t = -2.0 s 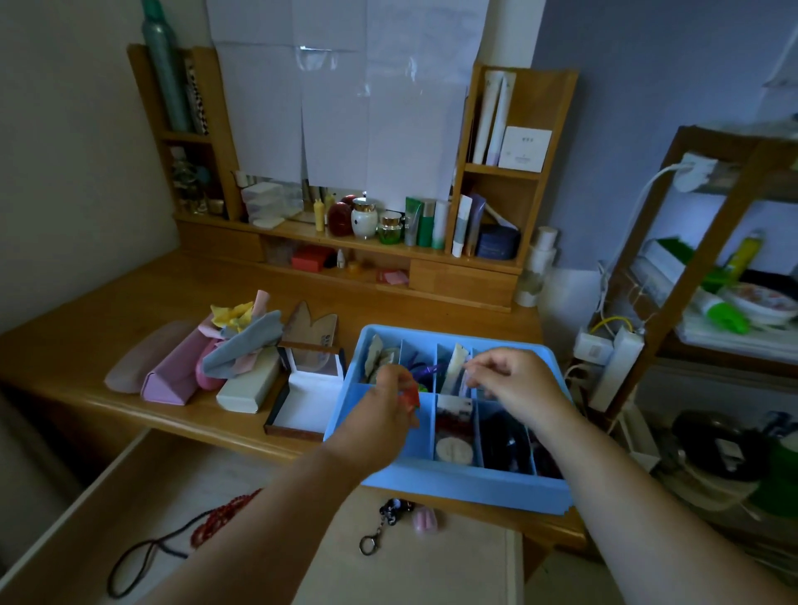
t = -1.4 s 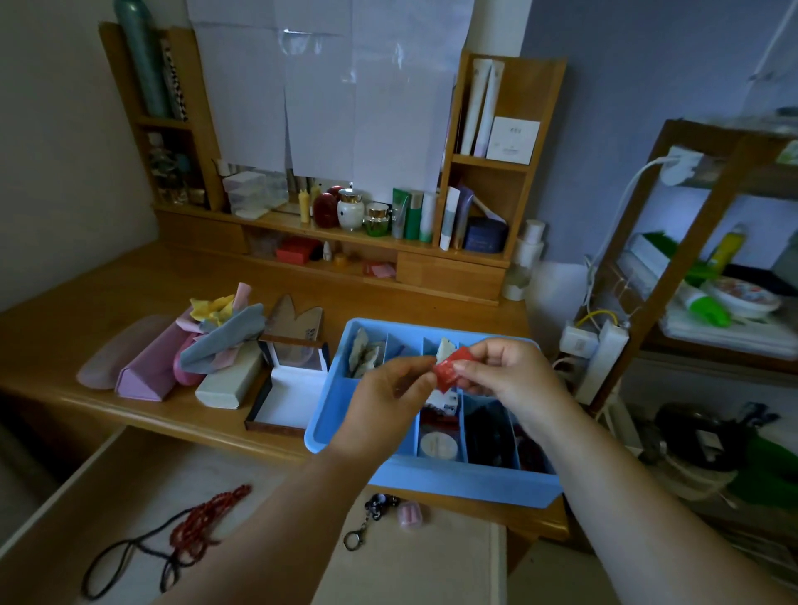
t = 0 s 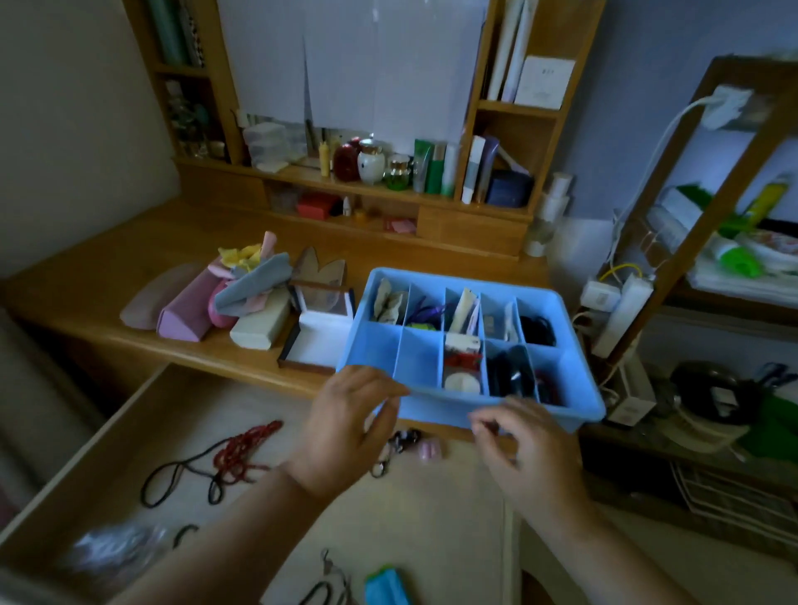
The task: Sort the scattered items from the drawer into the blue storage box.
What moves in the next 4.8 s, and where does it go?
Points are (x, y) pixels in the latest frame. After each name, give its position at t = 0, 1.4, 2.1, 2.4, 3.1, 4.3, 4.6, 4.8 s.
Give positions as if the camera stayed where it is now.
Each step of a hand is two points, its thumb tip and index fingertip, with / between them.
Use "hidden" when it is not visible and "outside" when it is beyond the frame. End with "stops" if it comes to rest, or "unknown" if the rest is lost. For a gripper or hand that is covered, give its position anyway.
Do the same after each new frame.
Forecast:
teal tissue pack: (387, 588) (503, 360) (460, 359) (462, 370) stops
dark charm with metal chain: hidden hidden outside outside outside (428, 339) (411, 366) (411, 366)
left hand: (397, 397)/(404, 395) (408, 401)/(415, 383) (470, 409)/(470, 381) (457, 399)/(467, 377) (283, 574)/(298, 559) (334, 529)/(347, 516) (326, 530)/(339, 520) (326, 528)/(337, 516)
right hand: (475, 420)/(470, 424) (514, 348)/(506, 345) (462, 374)/(465, 386) (469, 370)/(473, 371) outside (422, 350)/(417, 341) (419, 366)/(410, 342) (393, 393)/(396, 406)

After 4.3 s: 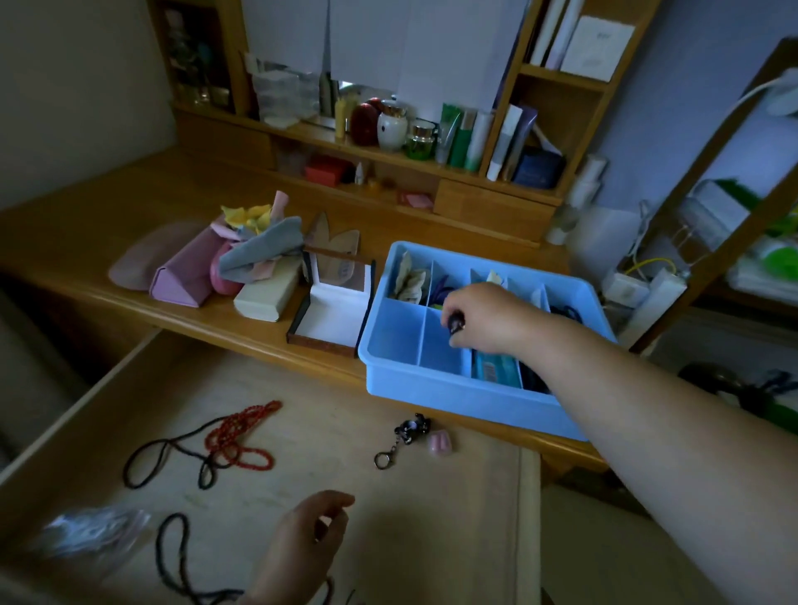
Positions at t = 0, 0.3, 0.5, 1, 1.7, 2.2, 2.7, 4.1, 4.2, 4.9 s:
dark charm with metal chain: (456, 323) (431, 350) stops
black bear keychain: (410, 430) (410, 430) (410, 430) (398, 453) (454, 465) (432, 338) (440, 357) stops
left hand: (342, 520)/(357, 507) (332, 521)/(347, 510) (331, 518)/(346, 507) (329, 524)/(344, 510) (366, 521)/(380, 520) (289, 529)/(302, 519) (300, 534)/(315, 524) (444, 281)/(442, 277) (446, 281)/(452, 273) (442, 288)/(442, 294)
right hand: (449, 335)/(444, 324) (444, 351)/(434, 325) (430, 381)/(431, 396) (404, 450)/(389, 432) (456, 440)/(432, 436) (432, 351)/(426, 331) (428, 461)/(418, 445) (451, 271)/(463, 260) (452, 275)/(459, 261) (459, 283)/(448, 291)

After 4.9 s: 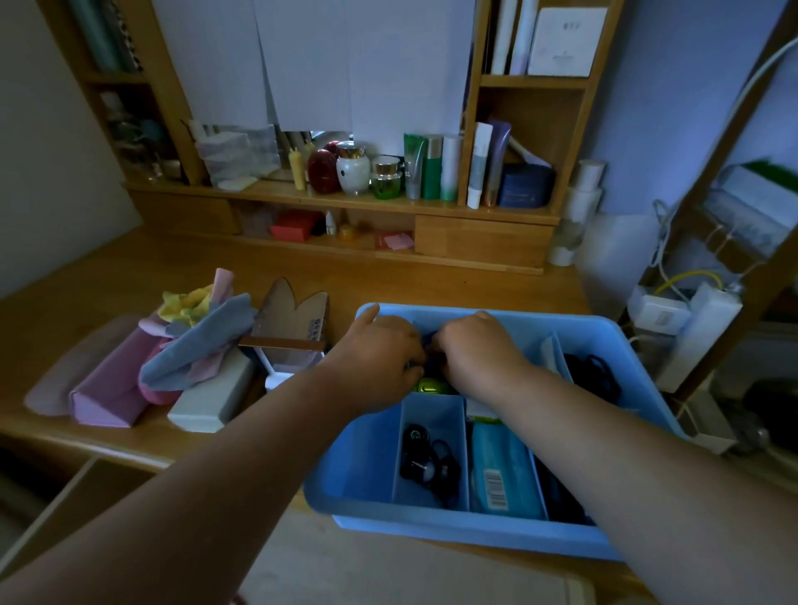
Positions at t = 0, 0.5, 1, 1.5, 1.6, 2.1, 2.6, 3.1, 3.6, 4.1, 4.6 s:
clear bag of floss picks: outside outside outside outside outside outside outside (400, 550) (375, 497) (357, 460) (357, 460)
left hand: (423, 360)/(426, 364) (374, 366)/(403, 352) outside outside outside/(127, 598) outside outside outside outside outside outside
right hand: (445, 347)/(434, 359) (473, 317)/(452, 318) outside outside outside outside outside (410, 554)/(410, 550) (367, 414)/(374, 409) outside outside

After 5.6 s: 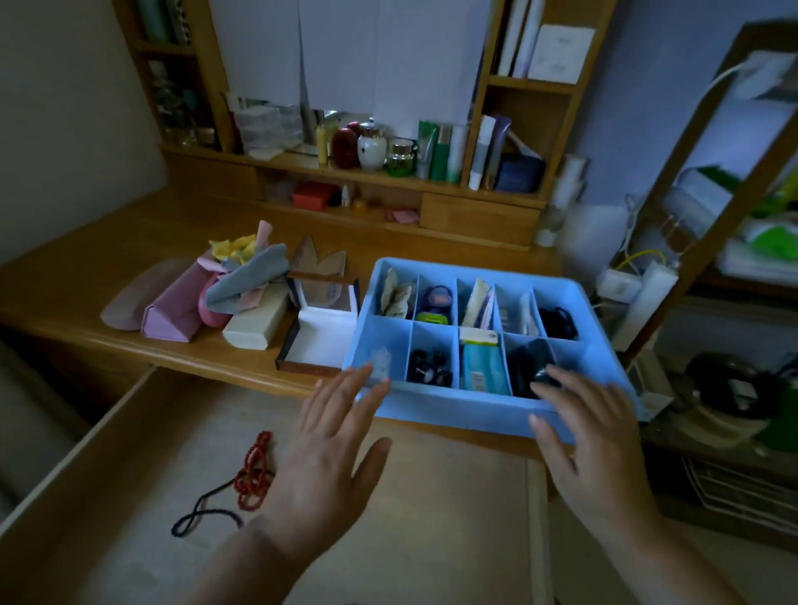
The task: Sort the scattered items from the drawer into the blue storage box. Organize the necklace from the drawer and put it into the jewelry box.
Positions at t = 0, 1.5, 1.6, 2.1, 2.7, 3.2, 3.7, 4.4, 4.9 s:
wooden jewelry box with white lining: (320, 327) (338, 335) (373, 347) (447, 362) stops
long dark bead necklace: outside outside outside outside outside (376, 579) (360, 495) (389, 564) (369, 533)
left hand: (386, 437)/(386, 381) (321, 390)/(319, 346) (354, 406)/(357, 360) (386, 445)/(395, 399) (291, 578)/(307, 556) (360, 550)/(357, 557) (133, 455)/(152, 494) (406, 505)/(411, 533) (180, 460)/(171, 496)
right hand: (536, 410)/(534, 388) (350, 373)/(349, 364) (382, 391)/(387, 389) (460, 428)/(458, 410) outside (437, 561)/(429, 544) (546, 466)/(508, 495) (410, 473)/(380, 524) (487, 493)/(491, 534)

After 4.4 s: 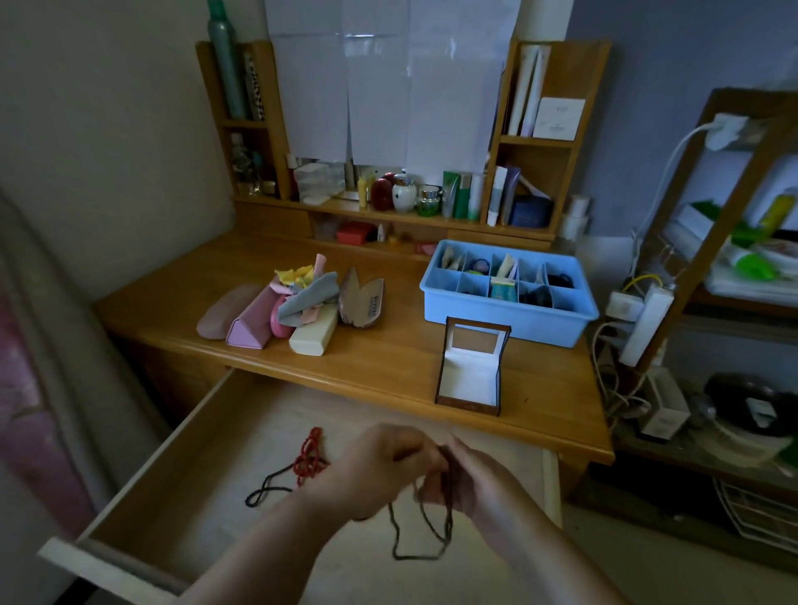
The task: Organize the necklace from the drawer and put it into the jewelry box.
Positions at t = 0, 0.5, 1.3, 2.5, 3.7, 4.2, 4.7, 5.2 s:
long dark bead necklace: (424, 518) (407, 502) (425, 503) (445, 490) (460, 433) (472, 378) stops
dark bead necklace with orange accent: (271, 488) (271, 488) (271, 488) (271, 488) (271, 488) (271, 488) (271, 488) (380, 489)
left hand: (438, 453)/(442, 473) (268, 429)/(265, 451) (356, 457)/(336, 469) (403, 498)/(404, 510) (440, 430)/(432, 419) (453, 361)/(463, 357) (330, 514)/(335, 496) (387, 497)/(391, 512)
right hand: (440, 436)/(419, 470) (501, 459)/(504, 486) (481, 443)/(484, 467) (482, 453)/(468, 449) (481, 432)/(484, 419) (484, 368)/(484, 360) (404, 578)/(405, 557) (386, 537)/(378, 509)

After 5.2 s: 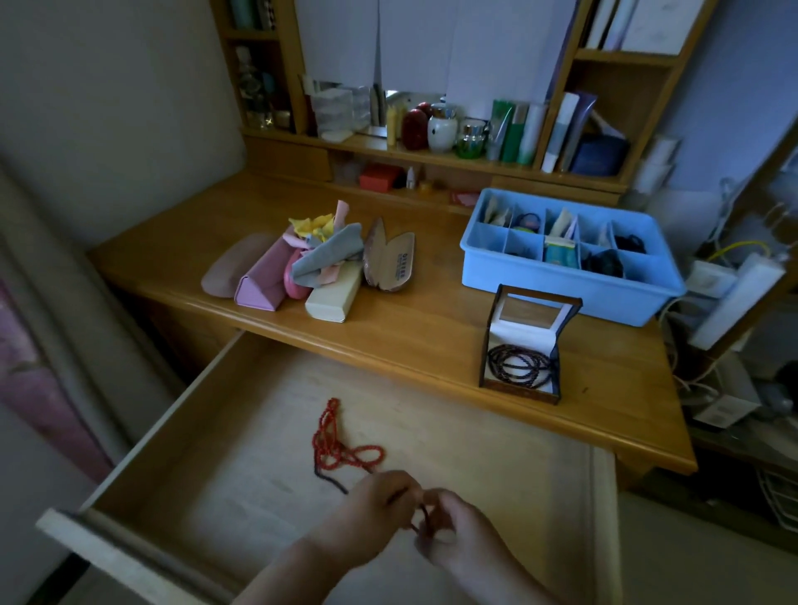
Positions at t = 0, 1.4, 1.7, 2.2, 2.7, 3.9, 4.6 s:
dark bead necklace with orange accent: (418, 514) (429, 520) (427, 501) (477, 546) (485, 501) (471, 501) (520, 345)
left hand: (416, 493)/(420, 512) (390, 428)/(379, 458) (345, 460)/(350, 471) (470, 494)/(432, 512) (435, 539)/(452, 546) (473, 519)/(455, 481) (510, 345)/(521, 339)
right hand: (414, 538)/(404, 504) (485, 483)/(481, 505) (520, 466)/(511, 489) (475, 481)/(477, 530) (499, 464)/(480, 456) (498, 495)/(485, 480) (540, 339)/(547, 340)

